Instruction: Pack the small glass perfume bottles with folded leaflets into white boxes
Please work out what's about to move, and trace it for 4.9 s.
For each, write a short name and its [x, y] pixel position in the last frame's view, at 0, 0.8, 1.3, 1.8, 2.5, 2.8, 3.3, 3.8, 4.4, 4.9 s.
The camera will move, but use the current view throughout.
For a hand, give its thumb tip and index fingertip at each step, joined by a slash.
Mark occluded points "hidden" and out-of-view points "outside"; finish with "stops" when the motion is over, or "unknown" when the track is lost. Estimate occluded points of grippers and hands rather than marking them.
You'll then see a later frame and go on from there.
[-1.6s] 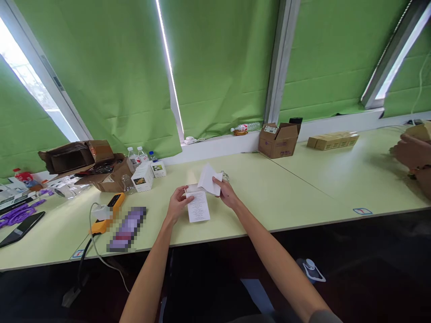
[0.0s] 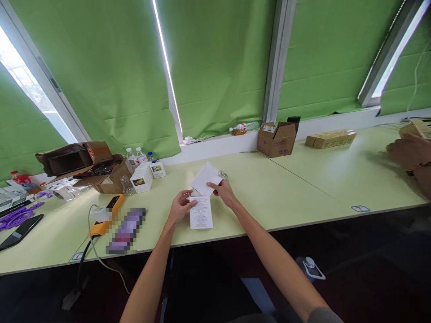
white printed box: [201, 212] [193, 204] stops
white folded paper insert: [206, 179] [205, 179] [203, 183] [203, 185] stops
left hand: [196, 202]/[193, 193] [192, 195]/[187, 181] [191, 195]/[189, 183] [188, 194]/[187, 188] [190, 198]/[188, 188] [190, 198]/[190, 192] [193, 200]/[191, 188] stops
right hand: [208, 183]/[212, 185] [209, 182]/[211, 184] [206, 187]/[206, 186] [207, 185]/[210, 189] [206, 186]/[208, 190] [207, 184]/[206, 185] [206, 187]/[205, 185] [203, 192]/[202, 190] stops

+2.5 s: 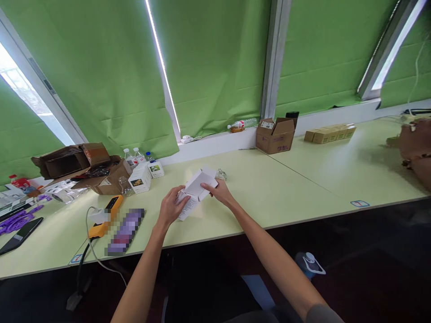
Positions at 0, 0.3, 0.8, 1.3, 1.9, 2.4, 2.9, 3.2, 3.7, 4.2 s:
right hand: [203, 185]/[206, 189] [204, 184]/[204, 184] [203, 186]/[203, 185] [200, 191]/[199, 189] [200, 191]/[198, 187] [200, 189]/[198, 188] [200, 190]/[199, 187] [201, 186]/[199, 184] [204, 182]/[202, 180] [207, 180]/[204, 177]

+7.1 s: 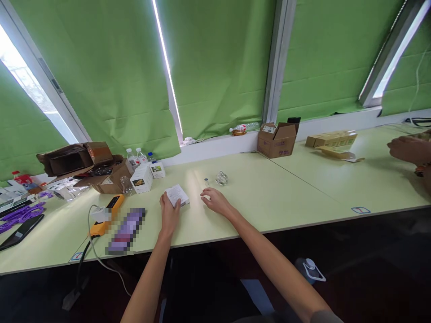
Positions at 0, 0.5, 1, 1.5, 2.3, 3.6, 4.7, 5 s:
silver bottle cap: [206, 181] [206, 181] [206, 181] hidden hidden [190, 195] stops
left hand: [179, 200]/[167, 191] [186, 199]/[183, 197] [180, 196]/[178, 191] [182, 196]/[181, 192] [179, 197]/[179, 192] [181, 198]/[181, 192] [189, 199]/[185, 208] [188, 199]/[186, 206]
right hand: [203, 199]/[200, 197] [205, 197]/[202, 198] [208, 190]/[206, 188] [205, 184]/[203, 185] [200, 193]/[194, 192] [191, 195]/[188, 191] [222, 180]/[223, 173] [219, 181]/[217, 175]

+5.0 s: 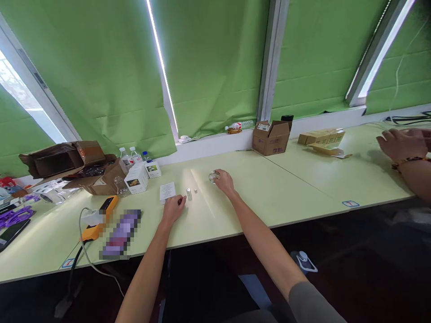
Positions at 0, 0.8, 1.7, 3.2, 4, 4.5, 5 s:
small glass perfume bottle: [214, 178] [188, 196] [189, 196] [189, 198] stops
small white spray nozzle: [195, 190] hidden hidden [187, 189] [187, 190] hidden hidden
left hand: [186, 198]/[184, 206] [189, 200]/[186, 193] [189, 200]/[187, 197] stops
right hand: [216, 179]/[214, 173] [190, 197]/[186, 191] [198, 193]/[194, 191] [187, 189]/[186, 188] [188, 190]/[188, 192] stops

